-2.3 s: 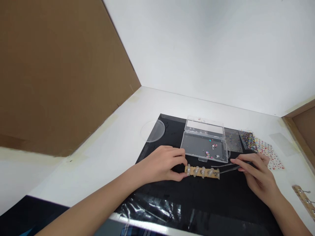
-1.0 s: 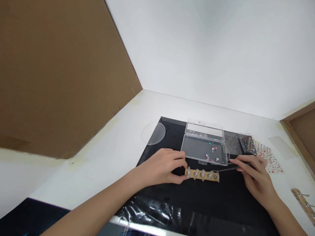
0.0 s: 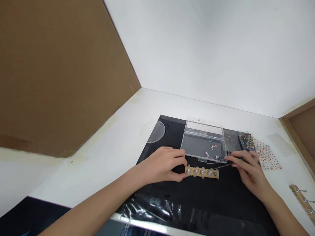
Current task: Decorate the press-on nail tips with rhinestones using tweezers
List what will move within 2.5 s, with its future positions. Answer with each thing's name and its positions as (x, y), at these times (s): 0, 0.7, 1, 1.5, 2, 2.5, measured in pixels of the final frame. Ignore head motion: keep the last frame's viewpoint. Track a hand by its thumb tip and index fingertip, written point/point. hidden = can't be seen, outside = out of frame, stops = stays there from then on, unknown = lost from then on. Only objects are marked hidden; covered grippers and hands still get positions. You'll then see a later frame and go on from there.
metal tweezers: (228, 163) (231, 164) (231, 165) (231, 167) (238, 157) (241, 150)
right hand: (236, 161)/(224, 157) (241, 162)/(229, 157) (241, 162)/(230, 157) (244, 164)/(233, 161) (246, 158)/(238, 154) (249, 152)/(241, 151)

